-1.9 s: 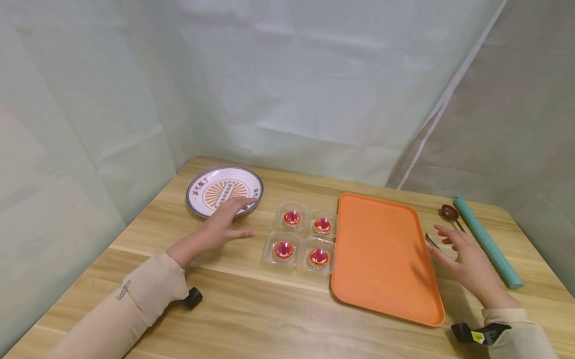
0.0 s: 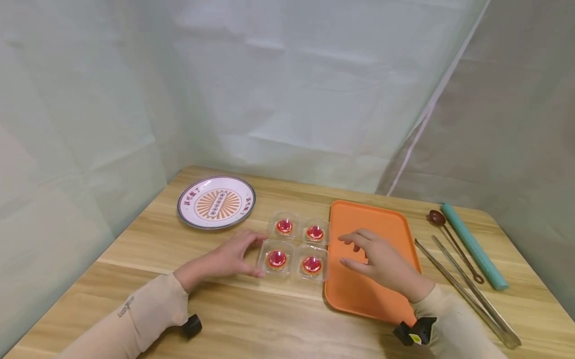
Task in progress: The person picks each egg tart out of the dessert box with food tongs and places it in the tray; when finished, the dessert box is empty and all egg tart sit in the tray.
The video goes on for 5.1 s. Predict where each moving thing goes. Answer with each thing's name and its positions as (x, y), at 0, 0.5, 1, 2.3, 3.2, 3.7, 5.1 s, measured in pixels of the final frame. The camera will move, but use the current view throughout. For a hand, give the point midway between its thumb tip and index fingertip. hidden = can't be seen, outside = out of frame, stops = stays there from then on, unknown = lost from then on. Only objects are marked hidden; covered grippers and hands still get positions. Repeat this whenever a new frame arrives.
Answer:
clear plastic dome lid: (276, 258) (276, 258) (276, 258) (276, 257) (280, 249) (289, 244) (289, 265)
left hand: (256, 256) (256, 258) (255, 259) (255, 259) (257, 259) (261, 251) (271, 269)
right hand: (330, 252) (300, 249) (278, 249) (259, 258) (260, 244) (273, 240) (290, 265)

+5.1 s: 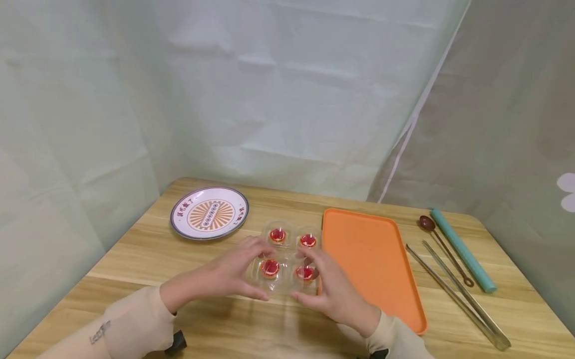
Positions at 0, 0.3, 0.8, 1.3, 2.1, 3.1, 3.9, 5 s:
clear plastic dome lid: (282, 272) (273, 286) (262, 306) (258, 310) stops
left hand: (264, 277) (254, 290) (242, 307) (239, 310) (243, 301) (273, 269) (282, 271) (283, 272)
right hand: (283, 272) (276, 288) (262, 309) (259, 312) (264, 308) (292, 267) (284, 275) (285, 268)

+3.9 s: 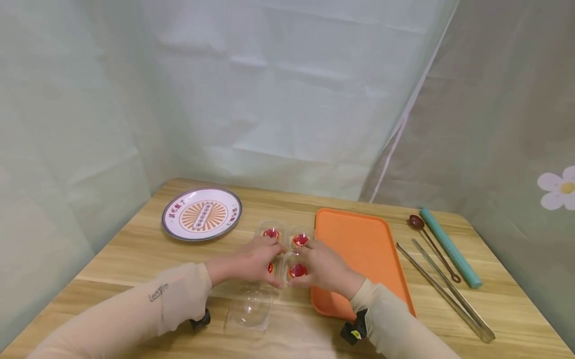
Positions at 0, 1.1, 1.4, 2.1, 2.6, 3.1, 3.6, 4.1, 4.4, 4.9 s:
clear plastic dome lid: (298, 269) (298, 269) (299, 267) (301, 262) (302, 263) (302, 265) (301, 270) (302, 290) (301, 304) (296, 313)
left hand: (276, 270) (276, 272) (276, 273) (279, 267) (282, 268) (286, 270) (284, 273) (283, 293) (280, 305) (276, 317)
right hand: (278, 275) (279, 268) (281, 264) (290, 261) (295, 261) (300, 263) (304, 269) (300, 293) (297, 306) (291, 317)

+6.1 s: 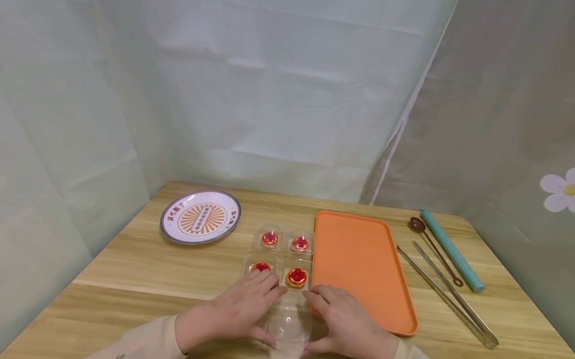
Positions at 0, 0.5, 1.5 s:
left hand: (272, 320) (269, 299) (254, 235)
right hand: (292, 322) (294, 299) (284, 238)

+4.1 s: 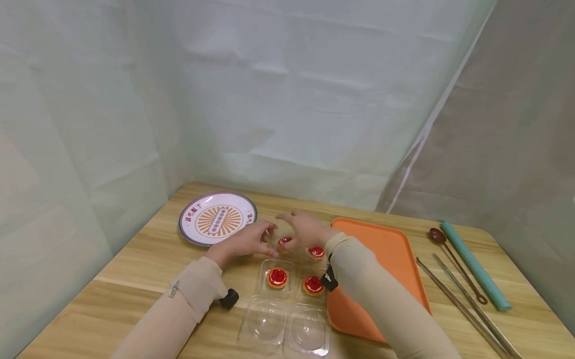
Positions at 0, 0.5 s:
clear plastic dome lid: (284, 234) (289, 216)
right hand: (269, 232) (277, 216)

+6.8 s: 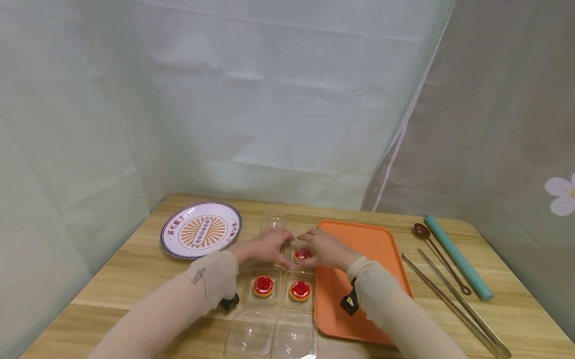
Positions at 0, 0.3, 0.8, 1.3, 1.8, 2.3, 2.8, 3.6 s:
clear plastic dome lid: (304, 253) (304, 251) (309, 247) (324, 239) (338, 232) (329, 217) (310, 221) (305, 226)
right hand: (287, 255) (287, 250) (292, 247) (305, 238) (320, 226) (317, 213) (307, 216) (304, 227)

